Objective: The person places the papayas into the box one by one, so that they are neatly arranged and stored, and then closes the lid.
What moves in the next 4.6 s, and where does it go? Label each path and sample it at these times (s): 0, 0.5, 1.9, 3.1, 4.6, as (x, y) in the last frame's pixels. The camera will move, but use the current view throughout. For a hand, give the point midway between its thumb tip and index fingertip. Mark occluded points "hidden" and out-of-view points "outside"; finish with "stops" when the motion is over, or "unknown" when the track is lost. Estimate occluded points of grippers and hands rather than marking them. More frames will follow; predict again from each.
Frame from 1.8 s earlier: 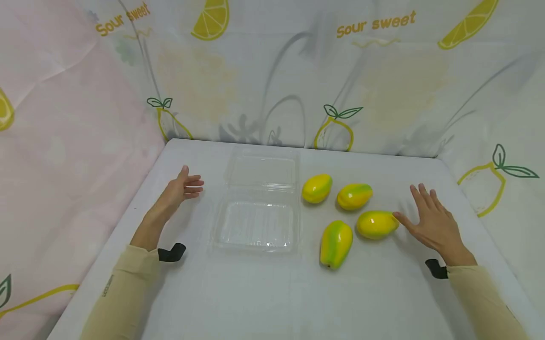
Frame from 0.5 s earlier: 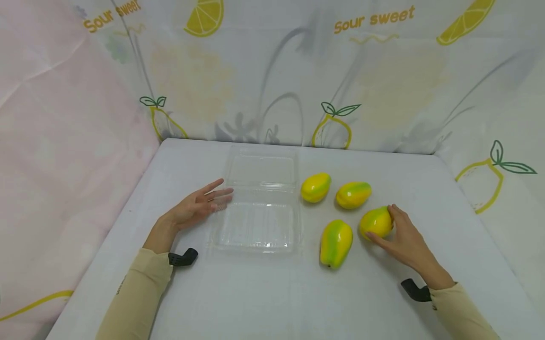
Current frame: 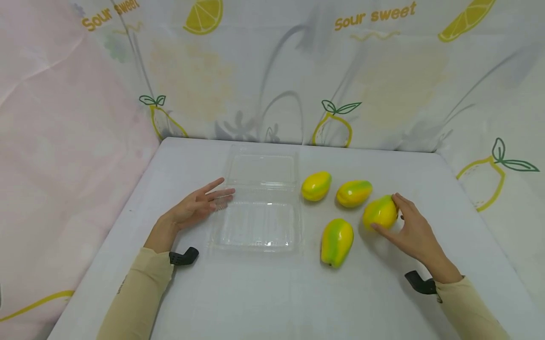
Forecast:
yellow papaya: (380, 214) (338, 184) (231, 220) stops
right hand: (379, 212) (334, 183) (223, 220) (254, 176) (359, 182)

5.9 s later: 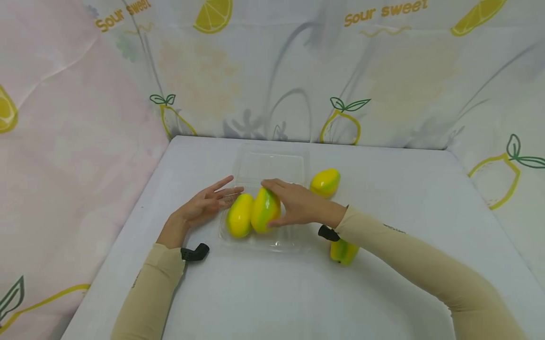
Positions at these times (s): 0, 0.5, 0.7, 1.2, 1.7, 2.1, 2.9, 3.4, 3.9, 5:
yellow papaya with a green streak: (266, 210) (267, 213) (268, 210) (270, 207) (281, 211) stops
yellow papaya with a green streak: (325, 182) (325, 182) (325, 182) (325, 182) (325, 182) (325, 182) (325, 182) (323, 184) (322, 173) (277, 227)
right hand: (260, 204) (260, 209) (261, 207) (261, 204) (273, 192) (330, 169) (332, 181) (322, 181) (319, 173) (271, 227)

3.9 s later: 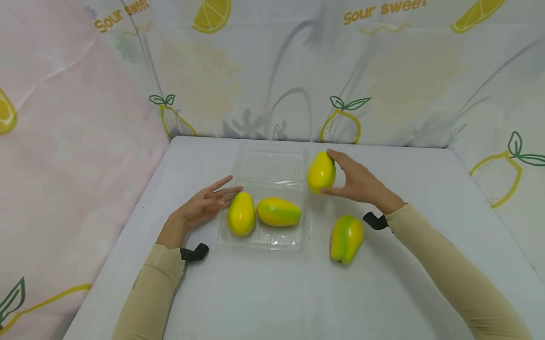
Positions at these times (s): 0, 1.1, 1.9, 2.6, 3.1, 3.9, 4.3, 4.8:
yellow papaya with a green streak: (321, 173) (277, 227) (276, 234) (281, 231) (290, 230) stops
yellow papaya with a wide green stripe: (347, 239) (347, 239) (347, 239) (347, 239) (347, 239) (352, 223) (299, 200) (262, 214)
right hand: (319, 173) (271, 227) (269, 235) (269, 227) (343, 223) (347, 222) (295, 198) (261, 213)

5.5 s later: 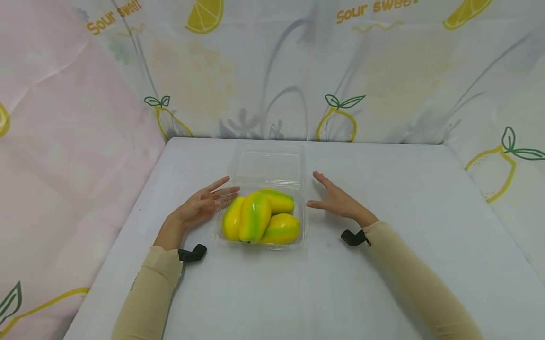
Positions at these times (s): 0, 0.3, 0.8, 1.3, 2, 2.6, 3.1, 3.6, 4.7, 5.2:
yellow papaya with a green streak: (281, 229) (281, 229) (281, 229) (281, 229) (281, 229) (281, 229) (281, 229) (281, 229) (281, 229) (294, 202)
yellow papaya with a wide green stripe: (255, 217) (255, 217) (255, 217) (255, 217) (255, 217) (255, 217) (255, 217) (255, 217) (268, 202) (271, 194)
clear plastic clamshell box: (263, 206) (263, 206) (268, 206) (278, 198) (285, 191) (286, 189) (283, 194) (276, 196) stops
left hand: (219, 191) (223, 192) (222, 194) (232, 188) (239, 187) (241, 193) (231, 177) stops
right hand: (304, 188) (302, 189) (306, 193) (317, 183) (322, 187) (322, 191) (330, 181) (298, 200) (264, 218) (289, 199)

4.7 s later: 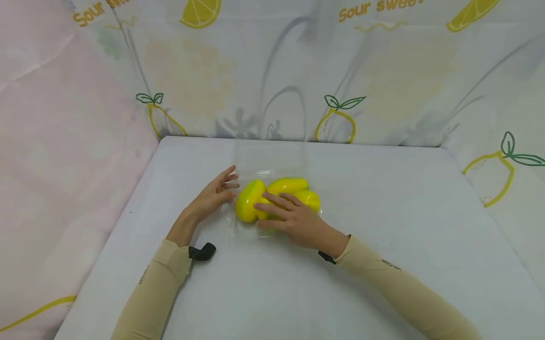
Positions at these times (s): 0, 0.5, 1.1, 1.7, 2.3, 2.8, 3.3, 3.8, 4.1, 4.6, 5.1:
yellow papaya with a green streak: (307, 201) (297, 211) (305, 200) stops
yellow papaya with a wide green stripe: (268, 210) (276, 194) stops
left hand: (231, 181) (230, 181) (229, 181) (231, 181) (226, 185) (231, 187) (231, 189) (233, 192) stops
right hand: (262, 222) (288, 203) (312, 170) (305, 171) (314, 184) (320, 203) (317, 204) (316, 203) (316, 205) (315, 207) (315, 202)

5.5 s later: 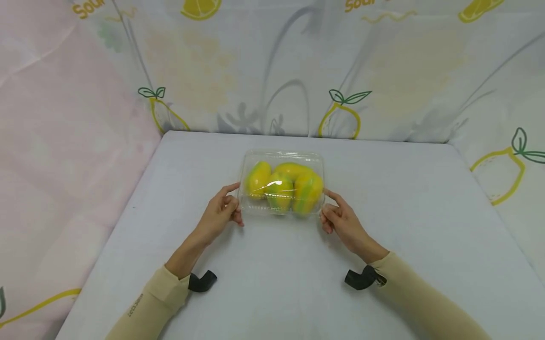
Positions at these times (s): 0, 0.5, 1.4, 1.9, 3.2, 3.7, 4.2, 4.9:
left hand: (235, 193) (235, 192) (232, 191) (232, 190) (234, 190) (229, 183) (230, 187) (233, 191)
right hand: (318, 200) (318, 214) (318, 216) (313, 211) (317, 212) (315, 211) (315, 218) (320, 214)

